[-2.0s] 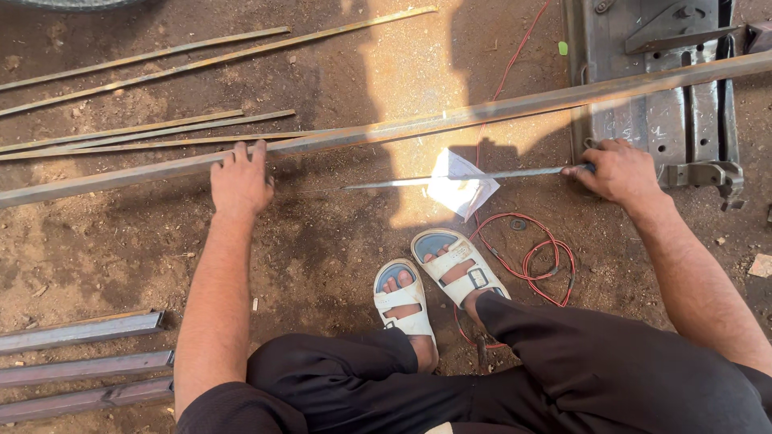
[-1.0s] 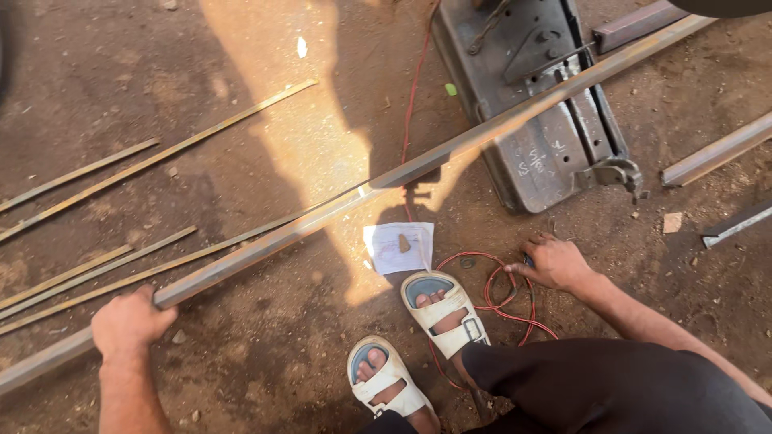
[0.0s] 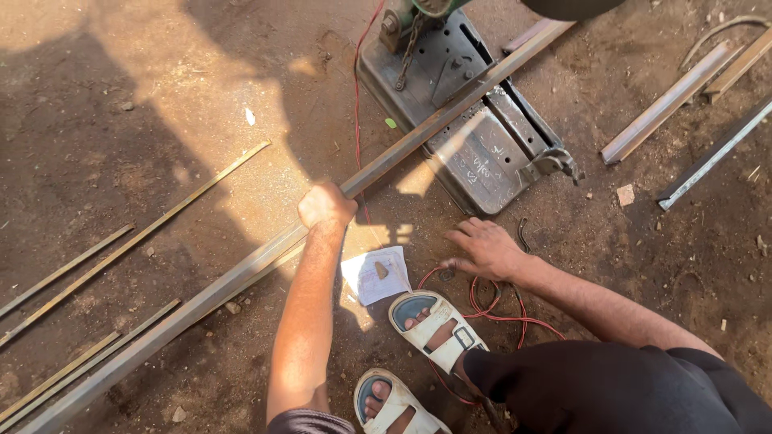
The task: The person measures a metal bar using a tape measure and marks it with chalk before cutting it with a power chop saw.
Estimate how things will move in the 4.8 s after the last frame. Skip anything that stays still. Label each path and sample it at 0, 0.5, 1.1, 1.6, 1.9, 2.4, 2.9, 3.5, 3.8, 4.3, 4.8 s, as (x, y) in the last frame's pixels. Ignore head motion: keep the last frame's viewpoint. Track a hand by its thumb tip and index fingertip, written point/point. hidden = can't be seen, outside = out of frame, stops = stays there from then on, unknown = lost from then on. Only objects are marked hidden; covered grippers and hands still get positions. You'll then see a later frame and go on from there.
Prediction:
long square metal bar: (302, 229) (288, 228) (295, 222) (300, 211) (304, 216) (288, 233) (288, 233) (299, 232) (295, 221) (279, 228) (275, 230)
green chop saw: (458, 102) (458, 102) (458, 102) (486, 50) (509, 40) (519, 78) (520, 69) (526, 62) (533, 58) (517, 65) (518, 57)
left hand: (354, 202)/(332, 201) (223, 294)/(203, 284) (238, 282)/(225, 277) (242, 275)/(224, 266) (249, 279)/(231, 274) (250, 277)/(234, 271) (254, 281)/(233, 273) (350, 204)/(327, 197) (340, 196)/(324, 190) stops
right hand: (448, 262)/(451, 230) (526, 149)/(547, 139) (522, 151)/(543, 137) outside (615, 39)/outside (613, 127)/(616, 99) (601, 129)/(600, 100) (607, 117)/(595, 95) (604, 120)/(597, 99) (600, 131)/(596, 110) (598, 125)/(594, 107)

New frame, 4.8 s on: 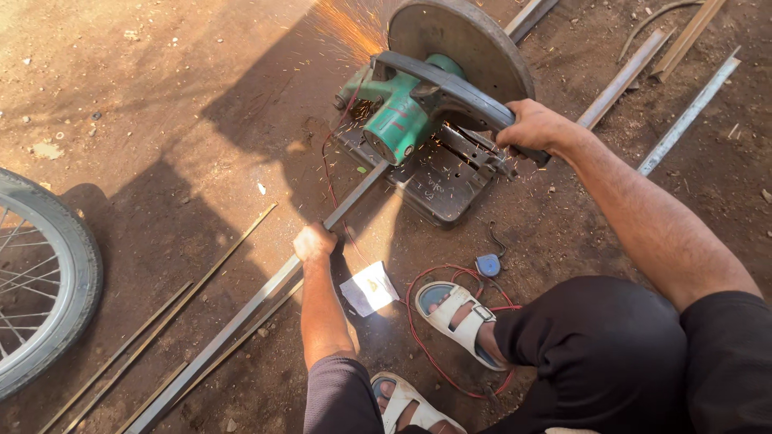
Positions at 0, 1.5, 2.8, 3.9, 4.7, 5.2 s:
green chop saw: (432, 108) (446, 123) (442, 118) (444, 116) stops
left hand: (335, 236)/(324, 231) (274, 286)/(268, 273) (288, 296)/(276, 285) (283, 293)/(271, 282) (282, 288)/(269, 281) (278, 286)/(268, 283)
right hand: (501, 143)/(501, 131) (512, 159)/(509, 146) (517, 163)/(515, 148) stops

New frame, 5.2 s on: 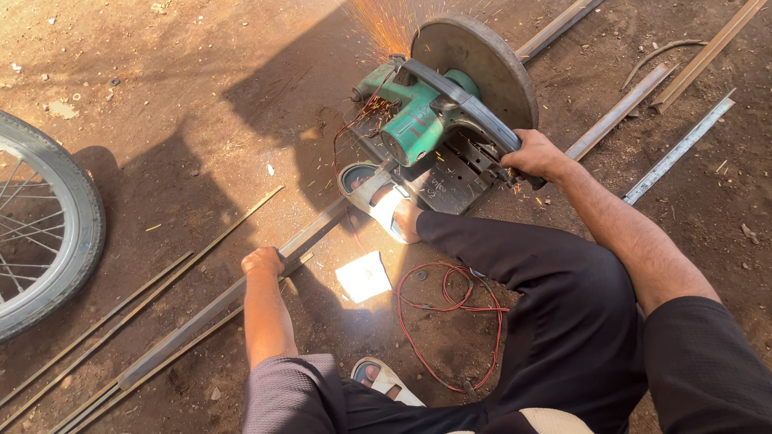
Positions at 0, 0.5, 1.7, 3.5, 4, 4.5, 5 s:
long square metal bar: (289, 251) (290, 250) (289, 255) (288, 250) (284, 264) (234, 180) (90, 186)
green chop saw: (446, 115) (444, 114) (444, 122) (403, 99) (391, 98) (380, 181) (380, 181)
left hand: (278, 264)/(269, 261) (280, 265)/(269, 259) (277, 266)/(275, 260) (279, 258)/(266, 236) (281, 260)/(278, 254) (236, 198)/(211, 189) outside
right hand: (504, 163)/(503, 149) (503, 164)/(502, 149) (497, 182)/(496, 168) outside outside outside (333, 202)/(317, 123)

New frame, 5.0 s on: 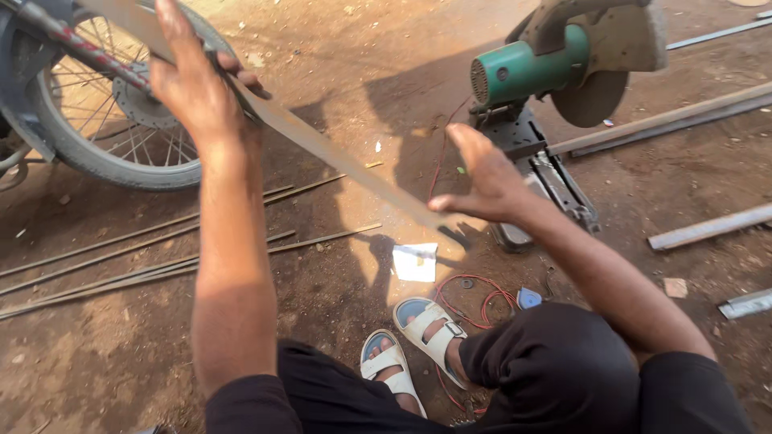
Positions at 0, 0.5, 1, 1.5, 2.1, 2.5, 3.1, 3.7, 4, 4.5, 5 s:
long square metal bar: (271, 115) (340, 275) (366, 287) (371, 302) (361, 281) (362, 271) stops
blue tape measure: (528, 299) (528, 299) (528, 299) (536, 304) (461, 236) (478, 226) (429, 241) (450, 236) stops
left hand: (174, 21)/(205, 48) (318, 251)/(324, 258) (340, 272)/(348, 273) (330, 272)/(347, 276) (395, 252)/(400, 255) (278, 220)/(288, 225) (327, 265)/(338, 264) (288, 279)/(298, 278) stops
right hand: (439, 197)/(455, 130) (456, 245)/(452, 235) (479, 246)/(482, 227) (539, 335)/(530, 308) (462, 250)/(460, 240) (479, 231)/(477, 223) (428, 252)/(433, 251) (456, 243)/(465, 242) stops

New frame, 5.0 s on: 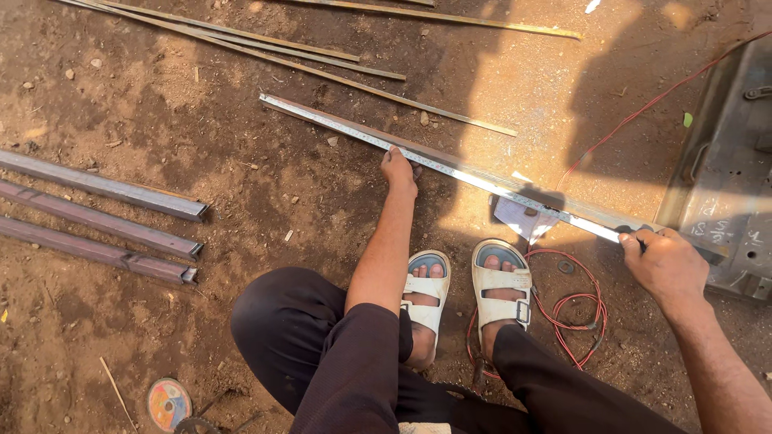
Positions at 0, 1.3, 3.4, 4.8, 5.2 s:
blue tape measure: (632, 240) (714, 262) (658, 260) (589, 232) (659, 234)
left hand: (393, 147)/(405, 149) (472, 177)/(474, 172) (391, 166)/(400, 170) (339, 159)/(347, 161) (369, 166)/(372, 173)
right hand: (626, 239)/(635, 239) (688, 261)/(701, 267) (624, 256)/(638, 259) (579, 236)/(592, 238) (640, 239)/(653, 241)

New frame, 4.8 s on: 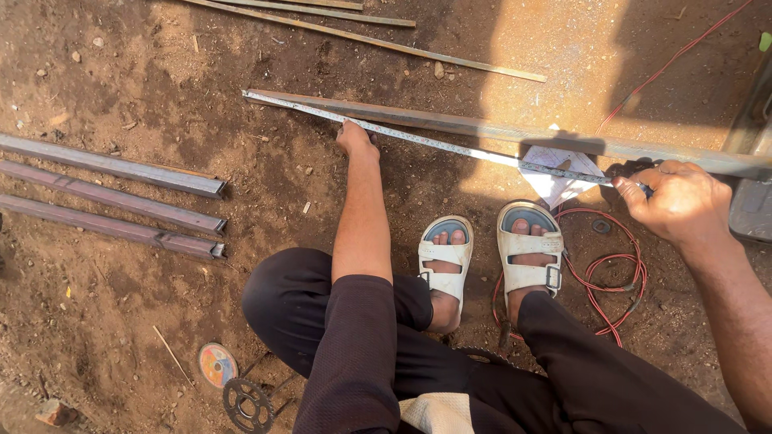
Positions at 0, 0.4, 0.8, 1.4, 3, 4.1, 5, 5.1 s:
blue tape measure: (633, 184) (715, 178) outside outside hidden (740, 209) (736, 203) (736, 212)
left hand: (344, 122)/(353, 123) (377, 127)/(381, 134) (529, 154)/(524, 151) (519, 172)/(526, 155) (370, 153)/(373, 149) (339, 105)/(341, 105) (342, 106)/(343, 107) (347, 107)/(348, 108)
right hand: (621, 185)/(638, 185) (699, 181)/(715, 180) outside outside (692, 160)/(697, 164) (697, 171)/(706, 179) (702, 177)/(714, 175) (703, 168)/(708, 179)

